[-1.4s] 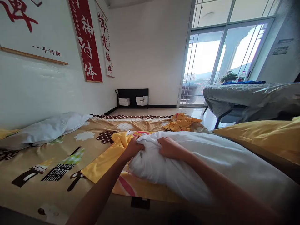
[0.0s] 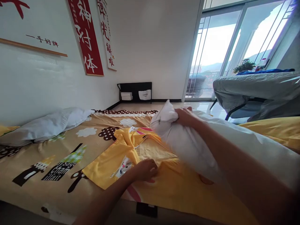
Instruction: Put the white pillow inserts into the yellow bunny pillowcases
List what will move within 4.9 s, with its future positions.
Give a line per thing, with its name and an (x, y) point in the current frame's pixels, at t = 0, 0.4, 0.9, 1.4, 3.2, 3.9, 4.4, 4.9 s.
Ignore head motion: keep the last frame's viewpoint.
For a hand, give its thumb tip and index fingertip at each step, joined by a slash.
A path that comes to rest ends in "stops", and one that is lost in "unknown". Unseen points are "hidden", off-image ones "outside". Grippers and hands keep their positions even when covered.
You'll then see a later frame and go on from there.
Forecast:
white pillow insert: (225, 147) (209, 150) (200, 145) (189, 142) (199, 147) (207, 153) (206, 153) (197, 149)
yellow bunny pillowcase: (145, 166) (133, 167) (132, 168) (130, 168) (132, 165) (130, 159) (130, 163) (127, 152)
left hand: (159, 174)/(158, 176) (141, 161)/(140, 164) (141, 145)/(142, 145) (135, 144)/(136, 144) (135, 135)/(139, 136) (131, 132)/(135, 127) (135, 133)/(138, 131) (140, 141)/(139, 139)
right hand: (172, 121)/(172, 118) (153, 142)/(152, 138) (153, 136)/(150, 131) (149, 137)/(146, 135) (140, 147)/(140, 145) (134, 137)/(134, 138) (137, 142)/(134, 138) (162, 138)/(163, 131)

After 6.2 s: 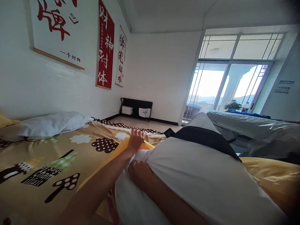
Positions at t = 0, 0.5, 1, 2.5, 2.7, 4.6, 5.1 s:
white pillow insert: (197, 178) (195, 177) (194, 177) (194, 168) (194, 167) (184, 178) (179, 185)
yellow bunny pillowcase: (124, 153) (125, 149) (117, 166) (127, 168) (127, 170) (120, 164) (116, 164)
left hand: (140, 136)/(141, 136) (144, 142)/(147, 139) (146, 151)/(149, 147) (134, 167)/(132, 168) (131, 177)/(137, 165) (140, 164)/(137, 171) (146, 210)/(138, 209)

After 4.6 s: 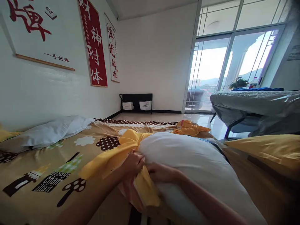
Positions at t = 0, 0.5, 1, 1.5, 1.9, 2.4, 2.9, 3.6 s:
white pillow insert: (195, 169) (190, 175) (199, 170) (205, 159) (179, 157) (203, 166) (200, 172) (190, 185)
yellow bunny pillowcase: (124, 162) (121, 163) (115, 152) (116, 143) (109, 147) (116, 169) (123, 179) (143, 152)
left hand: (145, 160)/(143, 167) (157, 207)/(149, 206) (146, 139)/(147, 134) (160, 117)/(165, 114) (156, 144)/(158, 140) (174, 193)/(171, 189) (45, 221)/(30, 206) (89, 136)/(91, 134)
right hand: (145, 182)/(143, 185) (165, 142)/(169, 136) (167, 154)/(163, 149) (165, 125)/(162, 125) (158, 150)/(155, 144) (141, 133)/(140, 125) (140, 142)/(148, 146) (167, 124)/(174, 132)

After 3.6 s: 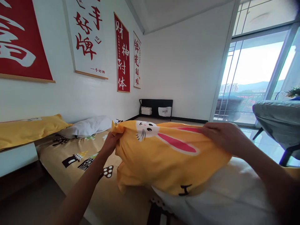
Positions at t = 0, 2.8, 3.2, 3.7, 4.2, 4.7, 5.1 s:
white pillow insert: (220, 194) (253, 202) outside (250, 198) (233, 189) (218, 163) (213, 159)
yellow bunny pillowcase: (169, 153) (181, 170) (195, 182) (177, 149) (171, 137) (153, 136) (151, 136)
left hand: (124, 132)/(124, 131) (144, 149)/(140, 153) (162, 137)/(153, 147) (148, 130)/(145, 119) (161, 143)/(152, 133) (170, 172)/(171, 170) (168, 168)/(165, 165)

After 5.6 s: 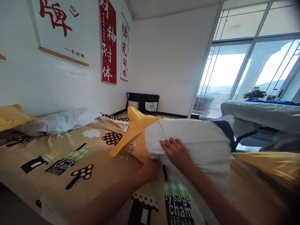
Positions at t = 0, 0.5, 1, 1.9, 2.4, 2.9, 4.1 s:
white pillow insert: (190, 144) (193, 160) (185, 163) (178, 150) (178, 159) (178, 170) (172, 169)
yellow bunny pillowcase: (136, 133) (139, 134) (130, 141) (123, 140) (125, 148) (127, 154) (120, 154)
left hand: (157, 170)/(160, 166) (165, 144)/(166, 143) (154, 167)/(149, 167) (149, 164)/(149, 163) (163, 182)/(158, 181) (121, 171)/(119, 161) (128, 184)/(126, 192)
right hand: (165, 147)/(162, 145) (177, 135)/(171, 133) (161, 161)/(155, 149) (146, 135)/(146, 136) unknown

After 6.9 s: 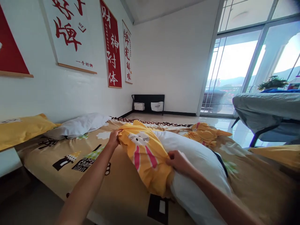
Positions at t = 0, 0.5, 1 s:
white pillow insert: (195, 166) (237, 165) (227, 158)
yellow bunny pillowcase: (145, 155) (161, 146) (161, 147)
left hand: (125, 128)/(126, 130) (129, 125)/(129, 121) (128, 121)/(130, 119)
right hand: (168, 160)/(169, 162) (195, 134)/(194, 135) (191, 165)/(196, 169)

